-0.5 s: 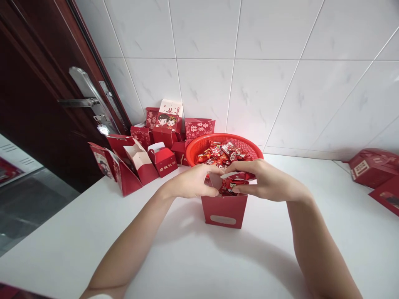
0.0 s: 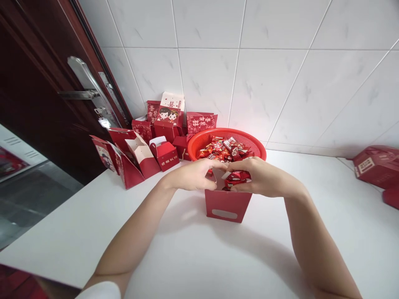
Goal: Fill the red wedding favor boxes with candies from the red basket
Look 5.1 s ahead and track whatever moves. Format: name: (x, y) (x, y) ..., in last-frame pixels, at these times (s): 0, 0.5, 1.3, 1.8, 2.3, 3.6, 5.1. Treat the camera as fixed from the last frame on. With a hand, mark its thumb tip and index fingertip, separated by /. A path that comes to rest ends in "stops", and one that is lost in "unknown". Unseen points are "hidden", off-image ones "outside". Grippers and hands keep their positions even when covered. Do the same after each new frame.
red favor box with oval window: (228, 199) (227, 198) (227, 195) (228, 193) (228, 194) (229, 190) (232, 181)
left hand: (217, 187)/(235, 176) (216, 184)/(234, 173) (218, 183)/(235, 174) (218, 185)/(232, 177) (218, 187)/(239, 174) (221, 186)/(231, 155) (222, 158)/(226, 152)
right hand: (231, 187)/(218, 179) (231, 182)/(227, 180) (231, 170)/(233, 167) (232, 166)/(227, 163) (234, 180)/(223, 183) (244, 181)/(241, 176) (248, 160)/(240, 153)

